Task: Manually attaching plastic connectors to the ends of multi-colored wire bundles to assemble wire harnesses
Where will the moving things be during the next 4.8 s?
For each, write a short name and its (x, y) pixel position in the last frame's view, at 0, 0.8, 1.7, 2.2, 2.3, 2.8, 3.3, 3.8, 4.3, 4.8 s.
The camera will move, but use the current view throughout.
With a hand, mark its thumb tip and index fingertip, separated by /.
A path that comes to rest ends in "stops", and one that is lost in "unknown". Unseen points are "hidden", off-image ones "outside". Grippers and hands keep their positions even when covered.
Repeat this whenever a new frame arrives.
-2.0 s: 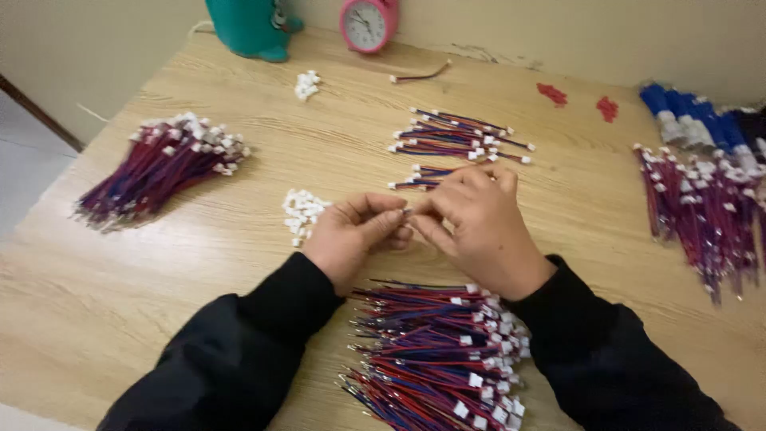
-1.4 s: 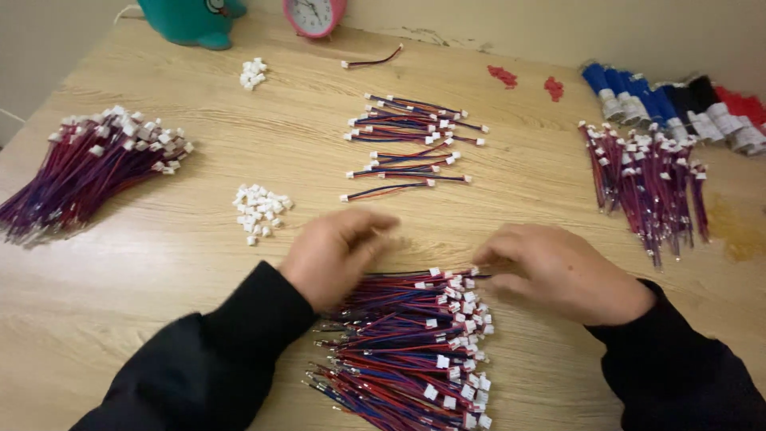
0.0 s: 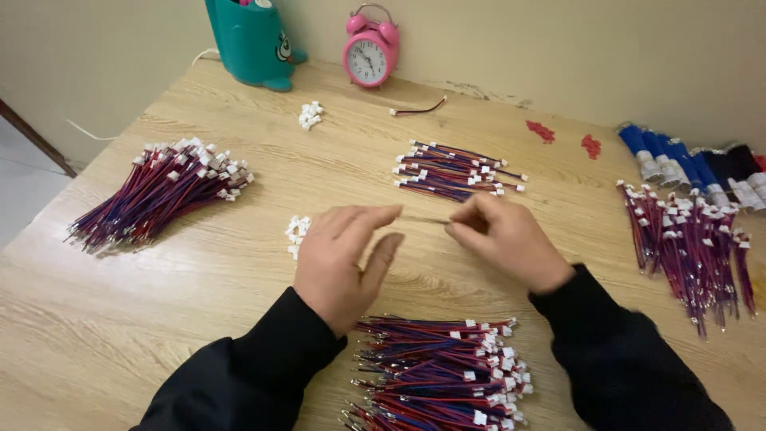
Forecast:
red and blue wire pair with white connector: (421, 219) (433, 261) (437, 246) (428, 252) (417, 255) (418, 238) (412, 244) (412, 241) (409, 249) (414, 252)
left hand: (396, 231)/(402, 207) (428, 266)/(432, 261) (399, 245)/(403, 256) (398, 251)/(399, 259) (399, 253)/(401, 260) (390, 235)/(396, 238) (400, 242)/(399, 244) (399, 242)/(398, 246) (401, 245)/(398, 248) (331, 240)/(327, 231)
right hand: (449, 232)/(451, 219) (454, 262)/(439, 256) (483, 258)/(475, 244) (455, 258)/(449, 223) (418, 264)/(418, 240) (430, 237)/(424, 240) (426, 243)/(421, 251) (424, 238)/(418, 241) (419, 246)/(422, 259) (420, 251)/(424, 266)

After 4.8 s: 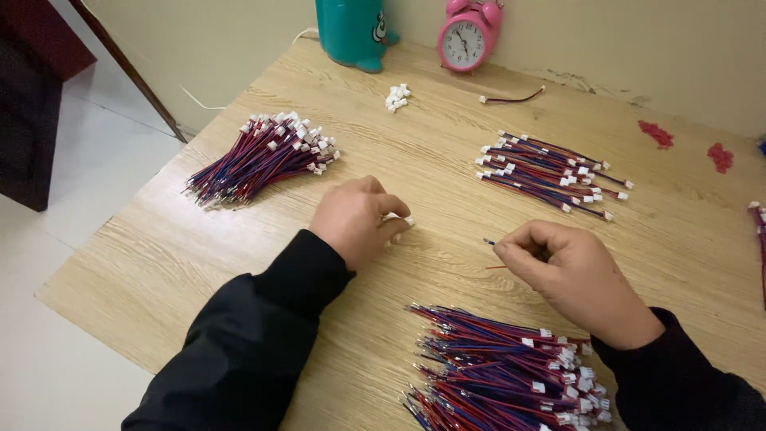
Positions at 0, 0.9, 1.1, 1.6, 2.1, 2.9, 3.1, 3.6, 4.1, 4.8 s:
small white plastic connector: hidden hidden hidden (457, 230) (476, 240) stops
left hand: (408, 225)/(405, 215) (410, 206)/(409, 202) (414, 216)/(413, 207) (452, 236)/(454, 225) (470, 235)/(479, 231) stops
right hand: (502, 248)/(504, 265) (506, 251)/(497, 254) (508, 251)/(497, 256) (504, 249)/(495, 250) (506, 247)/(498, 255) (506, 254)/(502, 262) stops

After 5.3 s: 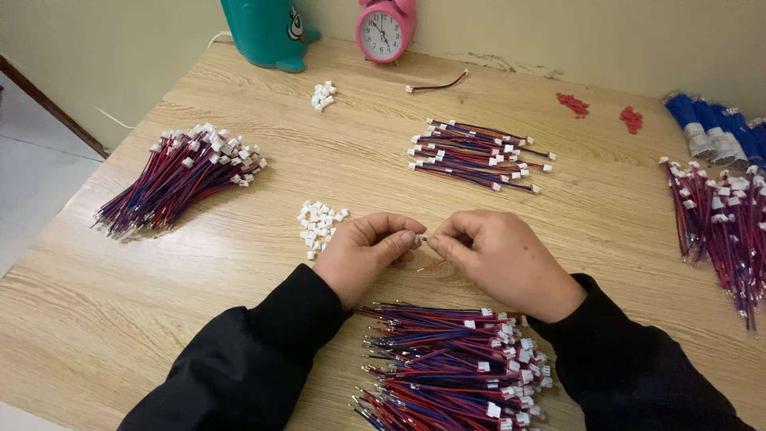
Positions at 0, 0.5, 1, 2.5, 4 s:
red and blue wire pair with white connector: (429, 242) (429, 242) (427, 240) (424, 225) (423, 229)
small white plastic connector: (419, 238) (419, 237) (421, 238) (409, 225) (414, 229)
right hand: (437, 241)/(438, 248) (432, 243)/(436, 247) (433, 240)/(431, 243) (425, 233)/(427, 236) (426, 229)/(430, 233)

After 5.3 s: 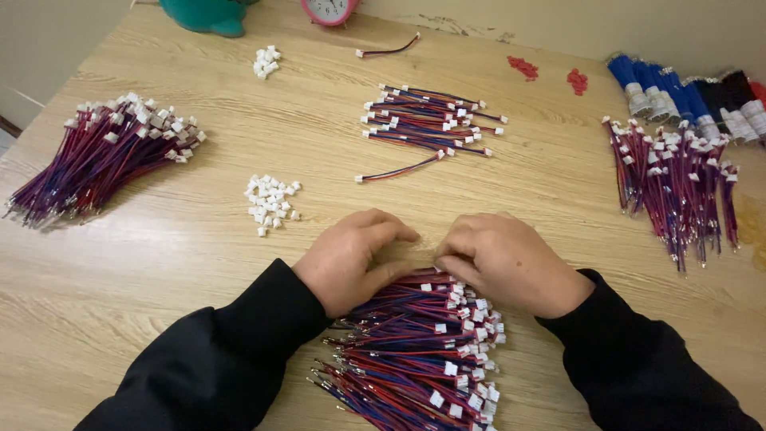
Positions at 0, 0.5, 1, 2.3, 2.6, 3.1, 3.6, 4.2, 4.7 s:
red and blue wire pair with white connector: (413, 272) (411, 252) (406, 241) (377, 196) (381, 201) (385, 201) (394, 182) (380, 201) (380, 193)
left hand: (408, 268)/(415, 238) (408, 260)/(405, 241) (404, 251)/(403, 233) (374, 201)/(381, 198) (376, 206)/(382, 205) (382, 212)/(383, 206) (355, 201)/(359, 200) (365, 204)/(371, 202) (364, 200)/(366, 204)
right hand: (437, 264)/(444, 261) (434, 257)/(436, 254) (433, 253)/(426, 237) (383, 185)/(377, 191) (387, 187)/(386, 200) (391, 181)/(394, 197) (440, 151)/(440, 172) (387, 196)/(392, 209) (397, 190)/(398, 201)

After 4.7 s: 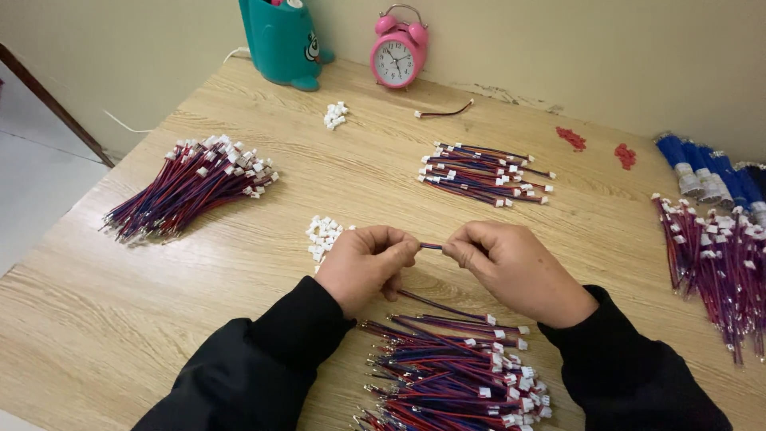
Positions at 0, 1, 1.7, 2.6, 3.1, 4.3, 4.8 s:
left hand: (415, 249)/(415, 252) (418, 247)/(422, 238) (355, 235)/(349, 223) (412, 251)/(418, 240) (411, 251)/(419, 240) (415, 253)/(422, 243) (408, 243)/(413, 235)
right hand: (450, 245)/(449, 255) (434, 244)/(429, 251) (442, 244)/(437, 251) (437, 253)/(433, 258) (438, 255)/(435, 262) (436, 249)/(431, 257) (431, 256)/(428, 256)

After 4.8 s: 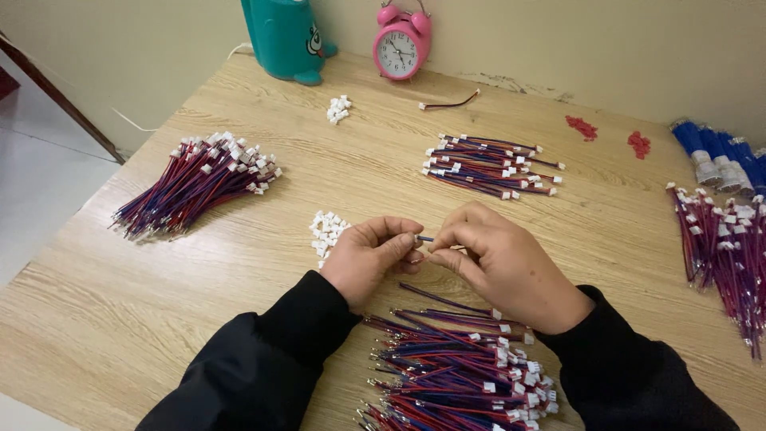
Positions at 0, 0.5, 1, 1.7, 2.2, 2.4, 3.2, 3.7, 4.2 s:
red and blue wire pair with white connector: (430, 241) (429, 239) (430, 239) (430, 240) (430, 239) (439, 231) (461, 216) stops
red and blue wire pair with white connector: hidden hidden hidden hidden hidden hidden (470, 293) (470, 273) (470, 256)
small white plastic connector: (416, 239) (416, 239) (416, 239) (418, 240) (424, 239) (429, 229) (421, 227) stops
left hand: (412, 237)/(418, 229) (412, 239)/(420, 231) (412, 239)/(420, 231) (415, 239)/(422, 232) (420, 239)/(425, 231) (421, 230)/(424, 219) (468, 300)/(471, 274) (464, 277)/(471, 271) (437, 263)/(442, 263)
right hand: (434, 251)/(432, 251) (436, 241)/(441, 249) (440, 240)/(446, 245) (435, 240)/(441, 242) (433, 238)/(439, 240) (441, 243)/(447, 236) (490, 297)/(502, 292) (483, 270)/(475, 258) (509, 256)/(506, 235)

